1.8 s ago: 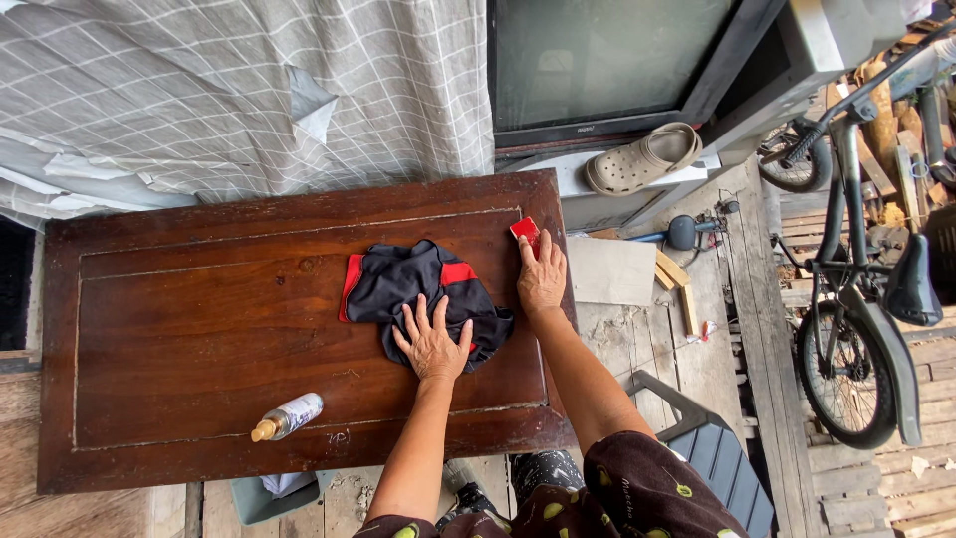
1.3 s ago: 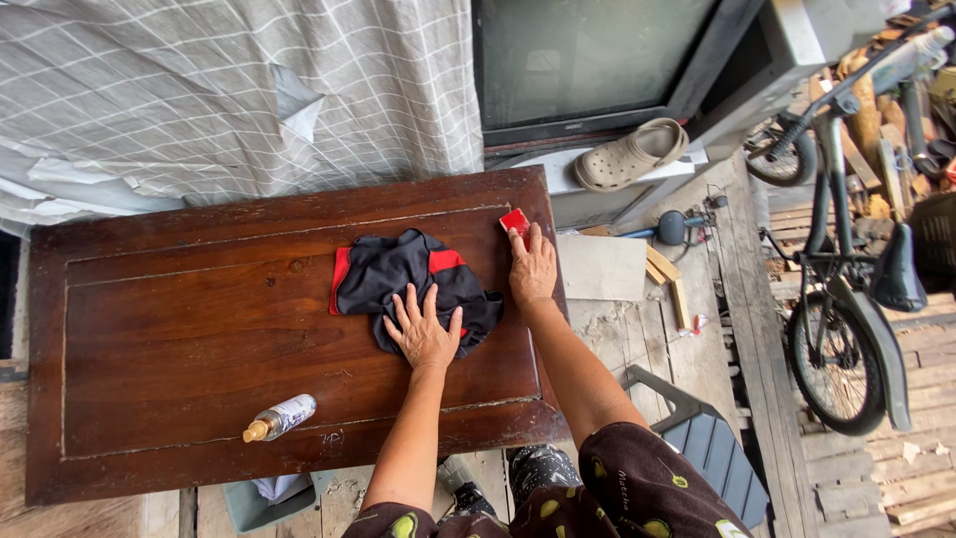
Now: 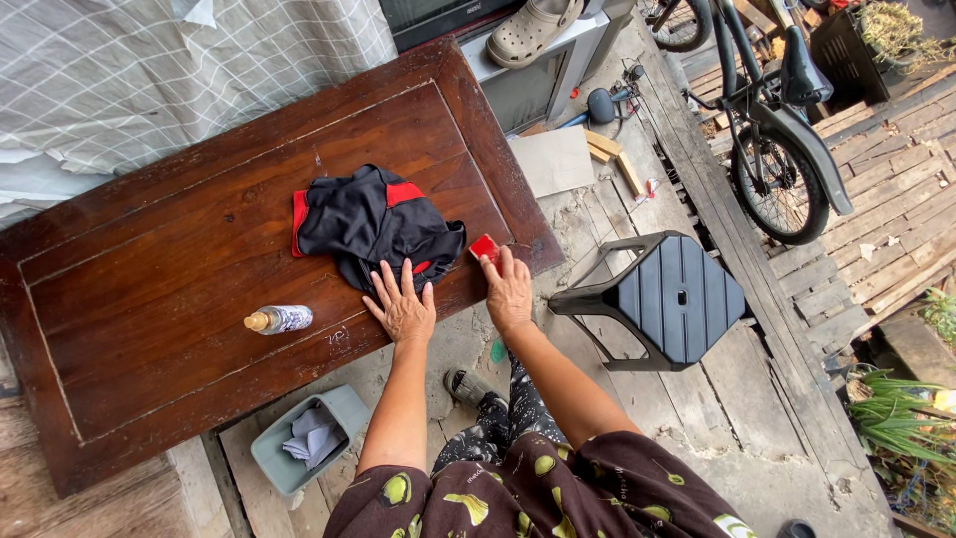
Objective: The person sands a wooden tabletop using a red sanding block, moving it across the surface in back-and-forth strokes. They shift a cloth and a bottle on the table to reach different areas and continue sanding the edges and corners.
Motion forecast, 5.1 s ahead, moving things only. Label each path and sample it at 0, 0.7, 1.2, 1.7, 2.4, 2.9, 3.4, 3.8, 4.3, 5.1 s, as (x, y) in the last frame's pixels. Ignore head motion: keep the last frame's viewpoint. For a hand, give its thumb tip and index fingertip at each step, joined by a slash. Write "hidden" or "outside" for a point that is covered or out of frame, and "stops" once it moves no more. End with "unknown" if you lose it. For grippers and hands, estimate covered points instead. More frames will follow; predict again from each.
red sanding block: (485, 251) (491, 258) (526, 244) (501, 217) (477, 146) (509, 222) (504, 210) (477, 147) (483, 166) (487, 175)
left hand: (429, 284)/(406, 259) (430, 287)/(407, 263) (430, 285)/(408, 261) (430, 283)/(405, 259) (432, 273)/(405, 251) (429, 273)/(403, 251) (430, 272)/(403, 250) (432, 273)/(406, 250) (431, 274)/(405, 251) (397, 281)/(366, 266)
right hand: (497, 280)/(485, 255) (506, 290)/(493, 265) (534, 270)/(525, 249) (511, 249)/(500, 222) (490, 177)/(476, 151) (513, 251)/(508, 227) (513, 240)/(503, 215) (489, 176)/(476, 151) (491, 192)/(483, 171) (495, 204)/(486, 181)

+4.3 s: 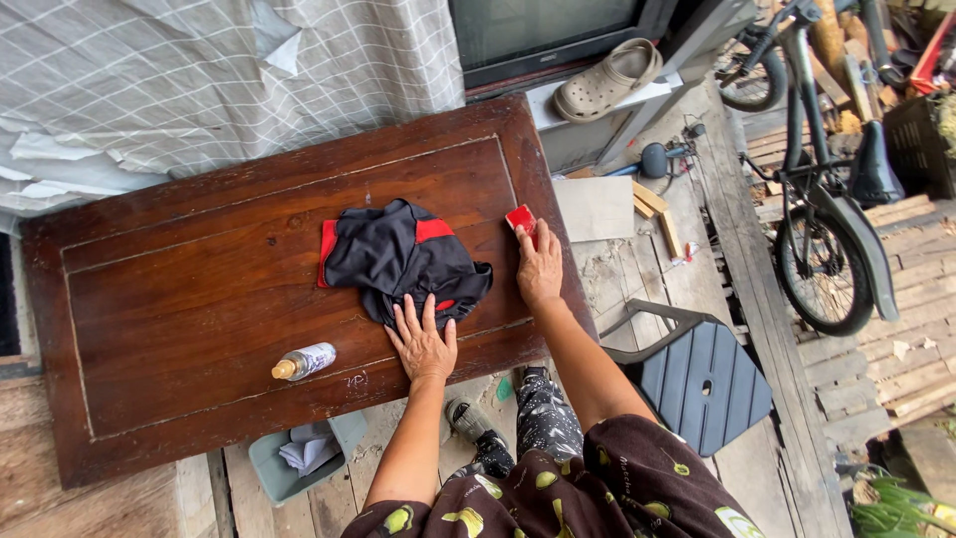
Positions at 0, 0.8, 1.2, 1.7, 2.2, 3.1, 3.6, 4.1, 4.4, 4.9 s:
red sanding block: (521, 221) (524, 232) (413, 235) (518, 200) (456, 225) (534, 295) (538, 307) (528, 238) (515, 195) (498, 146)
black and red cloth: (403, 260) (403, 260) (403, 260) (403, 260) (403, 260) (347, 283) (352, 271) stops
left hand: (452, 321)/(429, 294) (416, 323)/(388, 302) (413, 324)/(386, 306) (417, 322)/(389, 303) (415, 322)/(387, 303) (429, 335)/(400, 312) (448, 334)/(424, 307) (465, 294)/(440, 269) (469, 264)/(441, 240) (467, 260)/(439, 238)
right hand: (525, 249)/(520, 227) (527, 261)/(522, 238) (442, 261)/(415, 242) (529, 227)/(519, 208) (480, 247)/(462, 231) (536, 323)/(532, 300) (541, 334)/(536, 311) (539, 268)/(529, 243) (529, 227)/(516, 200) (509, 174)/(498, 151)

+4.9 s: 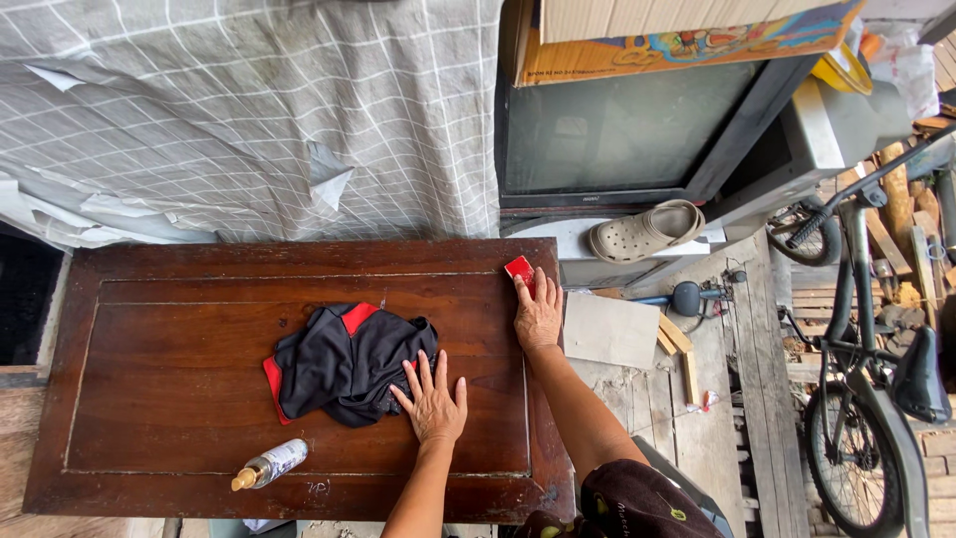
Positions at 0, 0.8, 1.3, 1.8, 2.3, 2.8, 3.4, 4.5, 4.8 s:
red sanding block: (520, 271) (526, 302) (524, 397) (521, 449) (525, 405) (532, 310) (526, 269) (476, 447) (481, 447)
left hand: (460, 379)/(439, 350) (462, 381)/(442, 353) (456, 421)/(440, 385) (450, 441)/(438, 404) (452, 431)/(439, 394) (463, 413)/(448, 377) (463, 413)/(447, 377) (404, 462)/(388, 432) (398, 471)/(380, 440)
right hand: (524, 299)/(518, 275) (528, 331)/(525, 308) (523, 430)/(522, 403) (513, 481)/(518, 457) (524, 436)/(521, 404) (533, 341)/(526, 307) (531, 301)/(523, 267) (478, 480)/(472, 448) (491, 480)/(479, 449)

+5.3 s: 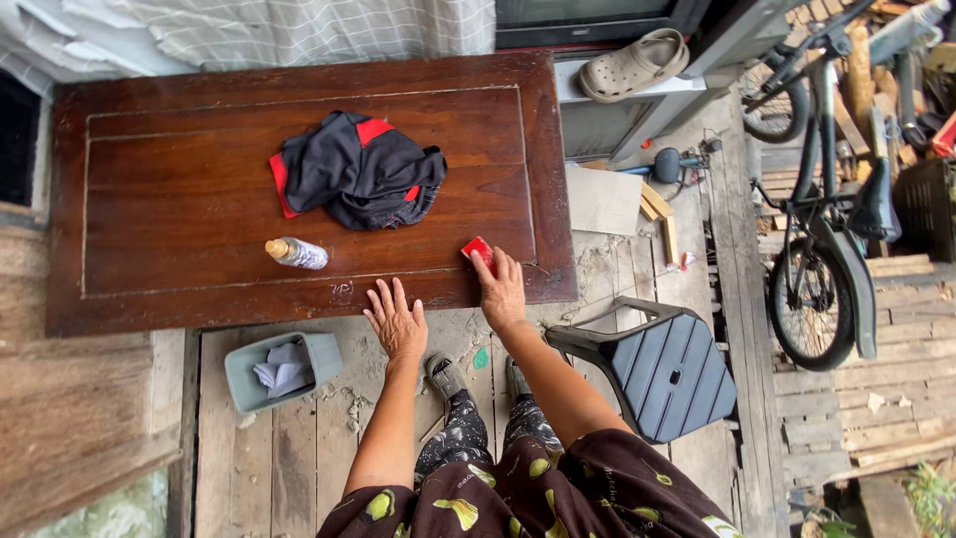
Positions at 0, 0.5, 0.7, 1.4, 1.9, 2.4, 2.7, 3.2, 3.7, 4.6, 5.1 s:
red sanding block: (476, 251) (505, 244) (443, 264) (415, 255) (464, 249) (348, 265) (331, 261) (385, 258) (385, 266) (382, 254) (376, 270)
small bottle with a tan cap: (297, 253) (297, 253) (297, 253) (297, 253) (296, 266) (217, 282) (207, 280) stops
left hand: (419, 300)/(393, 278) (407, 317)/(379, 295) (403, 318)/(375, 296) (334, 304)/(291, 290) (334, 273)/(301, 264) (263, 284)/(226, 287) (256, 297)/(213, 293) (288, 304)/(252, 293) (326, 301)/(292, 286) (350, 299)/(315, 285) (405, 271)/(368, 257)
right hand: (494, 280)/(475, 251) (514, 271)/(498, 243) (460, 287)/(440, 266) (422, 280)/(412, 257) (458, 273)/(459, 247) (365, 289)/(344, 265) (350, 288)/(326, 262) (400, 284)/(381, 259) (399, 290)/(382, 266) (393, 279)/(379, 254) (454, 256)/(462, 227)

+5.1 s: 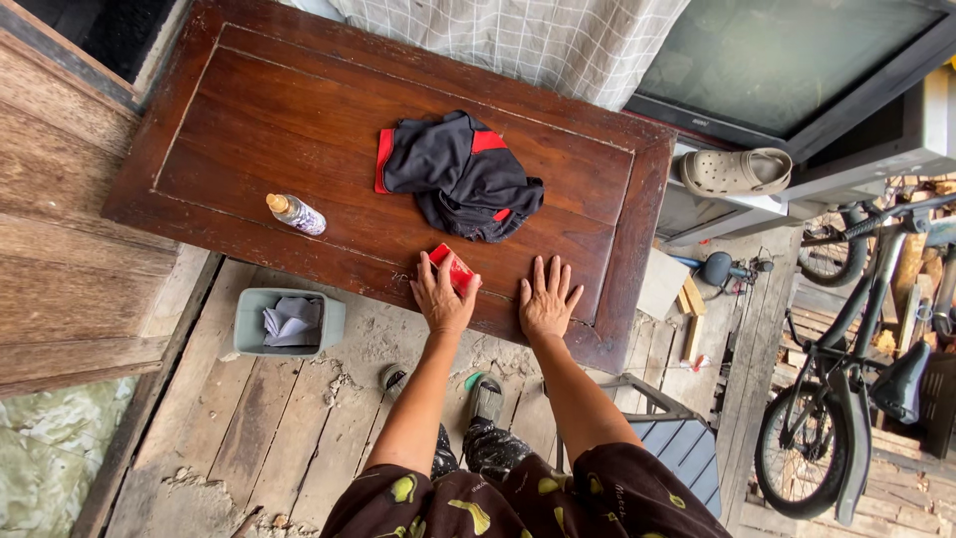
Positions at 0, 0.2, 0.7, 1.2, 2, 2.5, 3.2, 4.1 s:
red sanding block: (451, 267) (449, 260) (383, 259) (434, 276) (408, 269) (454, 279) (455, 272) (424, 264)
left hand: (476, 279)/(448, 253) (469, 272)/(451, 247) (387, 281)/(385, 250) (424, 303)/(437, 272) (386, 299)/(413, 269) (436, 305)/(458, 279) (445, 296)/(460, 271) (417, 295)/(428, 259)

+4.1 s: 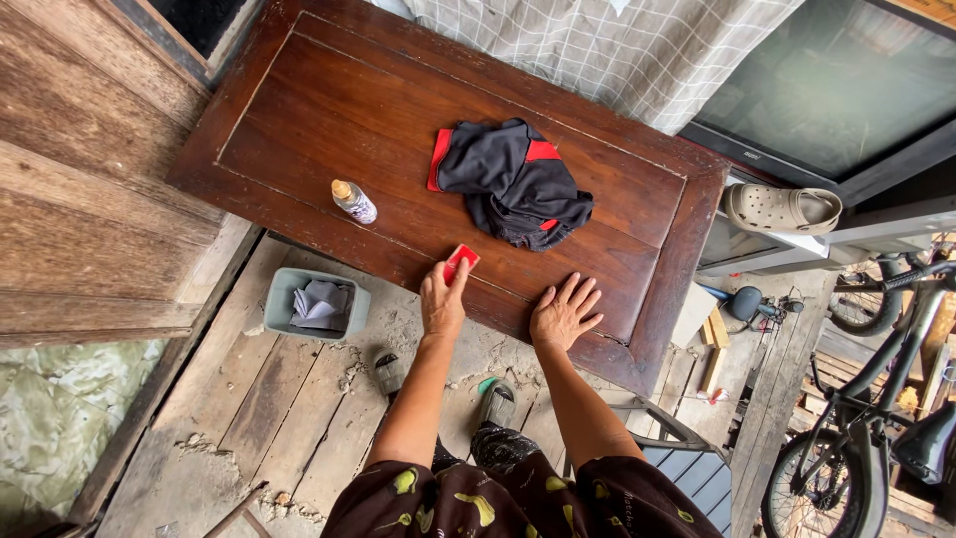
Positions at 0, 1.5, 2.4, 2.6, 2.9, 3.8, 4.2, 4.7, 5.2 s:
red sanding block: (460, 263) (344, 230) (345, 206) (410, 231) (332, 195) (320, 201) (335, 212) (341, 214) (327, 206)
small bottle with a tan cap: (354, 202) (444, 225) (500, 238) stops
left hand: (449, 293)/(465, 258) (346, 257)/(343, 230) (348, 232)/(345, 201) (399, 248)/(405, 220) (329, 212)/(325, 203) (321, 224)/(318, 192) (334, 235)/(332, 205) (344, 239)/(337, 209) (334, 227)/(320, 198)
right hand: (551, 288)/(577, 273) (441, 235)/(465, 225) (488, 248)/(525, 251) (487, 248)/(522, 253) (478, 249)/(516, 250) (442, 259)/(467, 248) (408, 240)/(419, 218) (400, 231)/(406, 207) (399, 229)/(402, 202)

